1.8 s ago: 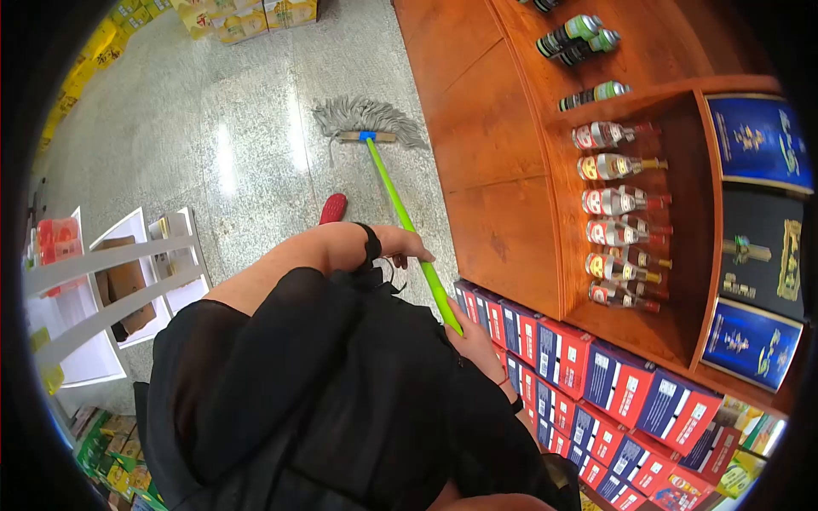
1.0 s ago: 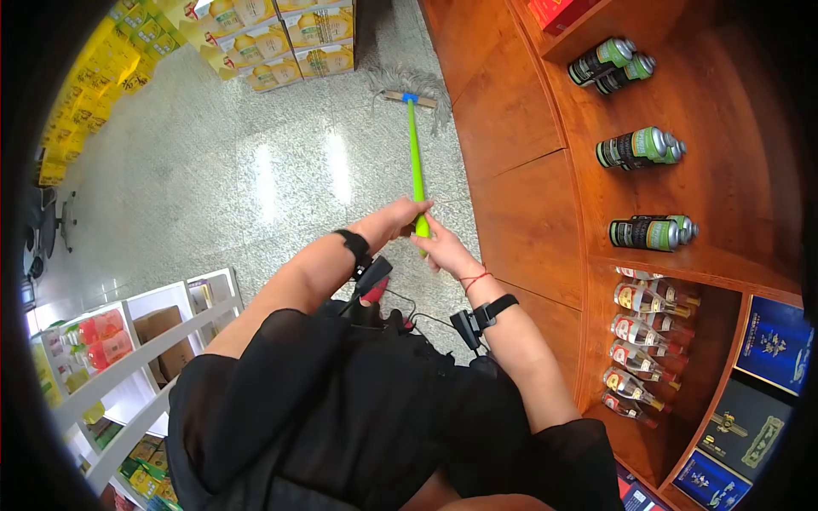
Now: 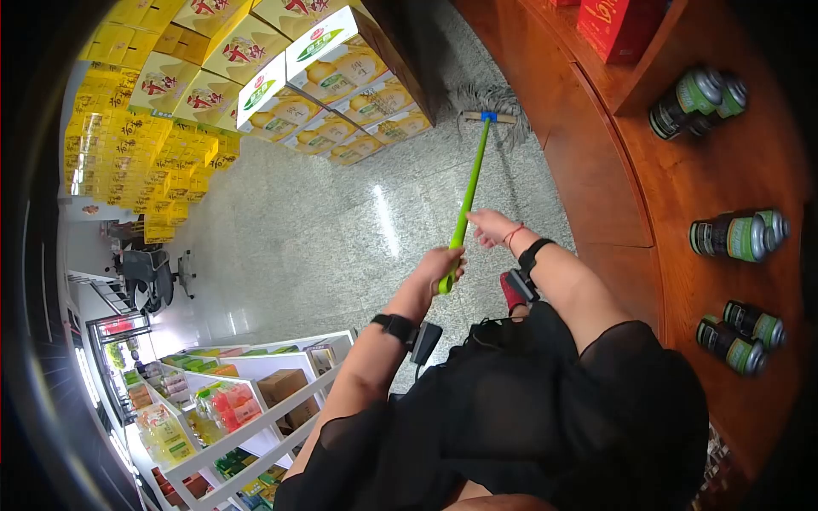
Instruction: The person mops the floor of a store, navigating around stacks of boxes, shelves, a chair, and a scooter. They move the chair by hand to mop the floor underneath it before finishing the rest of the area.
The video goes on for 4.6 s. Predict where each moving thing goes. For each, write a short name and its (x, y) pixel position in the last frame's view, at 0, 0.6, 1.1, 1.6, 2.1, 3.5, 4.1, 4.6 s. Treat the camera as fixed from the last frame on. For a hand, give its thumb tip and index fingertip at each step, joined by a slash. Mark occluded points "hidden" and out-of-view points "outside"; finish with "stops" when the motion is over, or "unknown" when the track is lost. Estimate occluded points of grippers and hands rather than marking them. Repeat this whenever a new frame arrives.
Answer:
string mop with green handle: (474, 176) (444, 246) (411, 374) (398, 293) (387, 267) (327, 342) (316, 311) (330, 399)
left hand: (464, 249)/(462, 257) (418, 363)/(415, 362) (396, 473)/(398, 468) (391, 388)/(392, 389) (385, 347)/(387, 350) (328, 408)/(330, 409) (320, 379)/(323, 379) (334, 472)/(337, 466)
right hand: (467, 216)/(472, 222) (424, 314)/(434, 319) (402, 426)/(409, 420) (398, 341)/(400, 328) (389, 305)/(398, 307) (329, 367)/(341, 368) (326, 343)/(335, 333) (336, 437)/(346, 431)

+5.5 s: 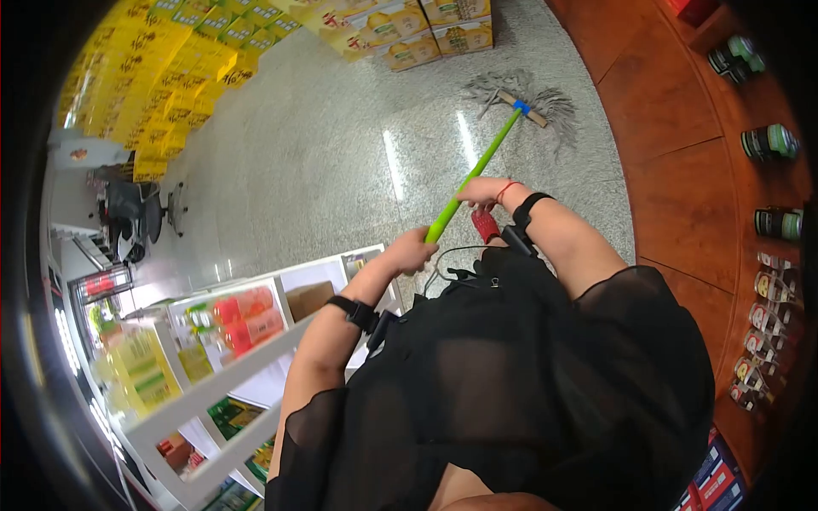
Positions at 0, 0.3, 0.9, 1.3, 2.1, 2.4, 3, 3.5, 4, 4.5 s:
string mop with green handle: (489, 152) (517, 98) (432, 112) (378, 126) (539, 85) (545, 100) (504, 197) (464, 265) (421, 137) (397, 112)
left hand: (437, 247)/(435, 242) (469, 157)/(466, 159) (345, 189)/(350, 188) (290, 206)/(296, 206) (511, 141)/(505, 145) (506, 167)/(501, 172) (458, 335)/(456, 327) (438, 390)/(439, 380) (387, 225)/(389, 228) (371, 200)/(372, 202)
right hand: (457, 197)/(465, 202) (491, 127)/(494, 137) (386, 157)/(392, 164) (336, 170)/(344, 178) (518, 117)/(519, 122) (515, 137)/(515, 145) (464, 272)/(469, 274) (444, 333)/(445, 328) (408, 183)/(410, 183) (385, 161)/(393, 165)

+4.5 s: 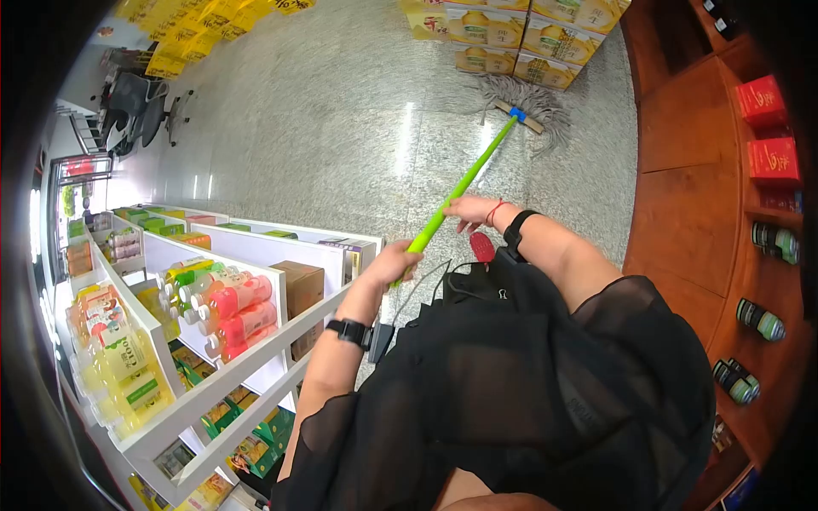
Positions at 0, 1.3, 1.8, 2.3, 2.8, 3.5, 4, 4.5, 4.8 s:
string mop with green handle: (478, 166) (380, 110) (380, 64) (349, 138) (333, 126) (332, 4) outside outside outside
left hand: (421, 256)/(420, 256) (361, 187)/(363, 190) (364, 120)/(363, 124) (332, 247)/(336, 249) (315, 228)/(318, 230) (327, 27)/(332, 36) (356, 5)/(360, 13) outside (332, 0)/(332, 8)
right hand: (444, 210)/(445, 210) (365, 165)/(375, 150) (367, 107)/(376, 101) (341, 204)/(349, 205) (328, 187)/(333, 187) (333, 30)/(335, 37) outside/(341, 0) outside (300, 5)/outside

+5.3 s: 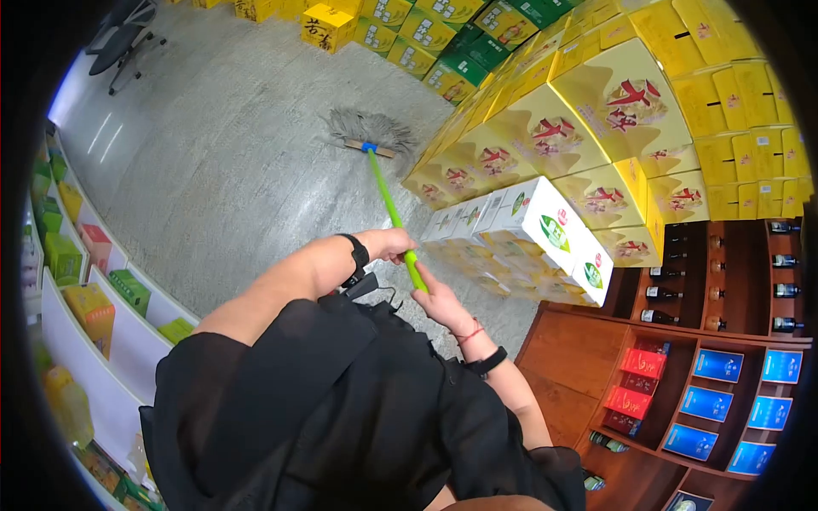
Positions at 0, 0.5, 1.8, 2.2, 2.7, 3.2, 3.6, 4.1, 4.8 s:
string mop with green handle: (385, 192) (394, 219) (403, 136) (396, 148) (411, 72) (411, 67) (380, 112) (358, 110) (350, 30)
left hand: (417, 248)/(409, 257) (430, 280)/(422, 287) (415, 203)/(402, 210) (416, 220)/(402, 227) (427, 129)/(414, 132) (418, 119)/(412, 121) (406, 180)/(395, 187) (391, 161)/(382, 172) (363, 62)/(357, 69)
right hand: (415, 292)/(420, 263) (437, 318)/(443, 298) (400, 225)/(414, 215) (405, 249)/(420, 230) (412, 122)/(421, 123) (407, 110)/(417, 112) (393, 191)/(407, 174) (388, 185)/(398, 171) (349, 55)/(362, 57)

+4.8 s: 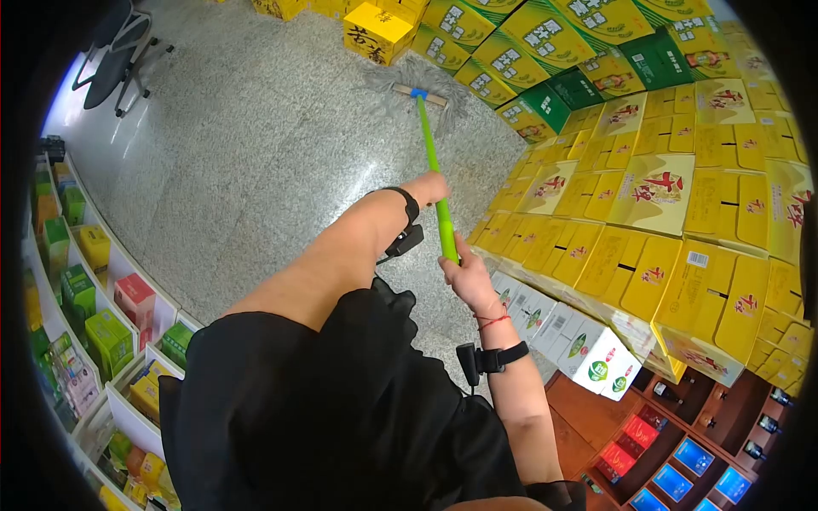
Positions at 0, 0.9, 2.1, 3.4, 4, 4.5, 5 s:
string mop with green handle: (431, 147) (413, 330) (447, 178) (476, 213) (462, 219) (319, 321) (323, 358)
left hand: (447, 190)/(438, 198) (433, 381)/(424, 369) (443, 235)/(431, 236) (454, 261)/(442, 256) (428, 270)/(417, 263) (275, 366)/(270, 349) (273, 387)/(268, 367)
right hand: (442, 263)/(455, 239) (428, 452)/(442, 430) (425, 299)/(446, 282) (421, 309)/(442, 300) (386, 317)/(408, 311) (207, 403)/(231, 404) (200, 403)/(220, 406)

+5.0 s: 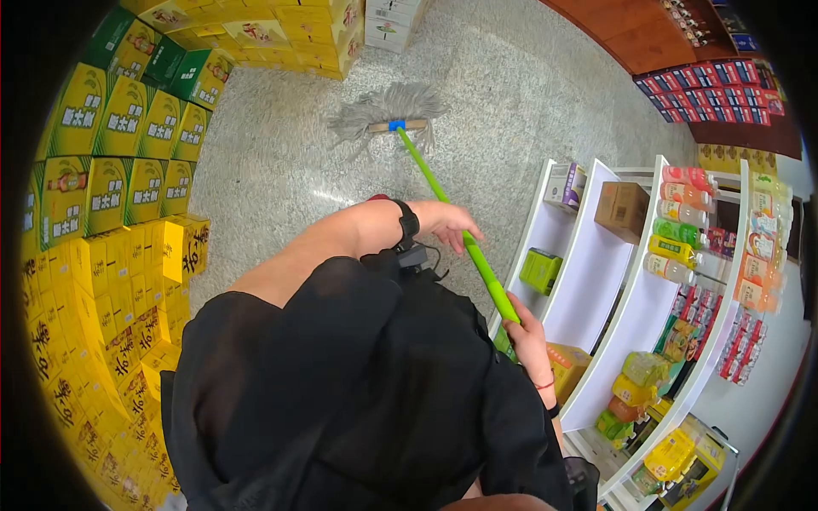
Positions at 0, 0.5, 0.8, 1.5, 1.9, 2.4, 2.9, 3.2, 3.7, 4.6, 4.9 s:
string mop with green handle: (435, 185) (416, 88) (412, 108) (406, 280) (428, 212) (483, 77) (486, 134) (472, 235) (487, 252) (566, 128) (546, 175)
left hand: (483, 238)/(467, 245) (440, 129)/(428, 135) (434, 163)/(423, 167) (422, 337)/(410, 327) (437, 273)/(425, 267) (490, 127)/(476, 129) (486, 206)/(474, 206) (470, 308)/(450, 305) (474, 326)/(459, 319) (557, 178)/(543, 172) (527, 248)/(512, 236)
right hand: (505, 325)/(510, 301) (442, 183)/(452, 168) (433, 224)/(447, 204) (405, 421)/(422, 400) (420, 349)/(436, 328) (482, 144)/(489, 137) (477, 251)/(492, 235) (446, 371)/(463, 352) (452, 382)/(469, 365) (555, 200)/(562, 196) (522, 280)/(531, 270)

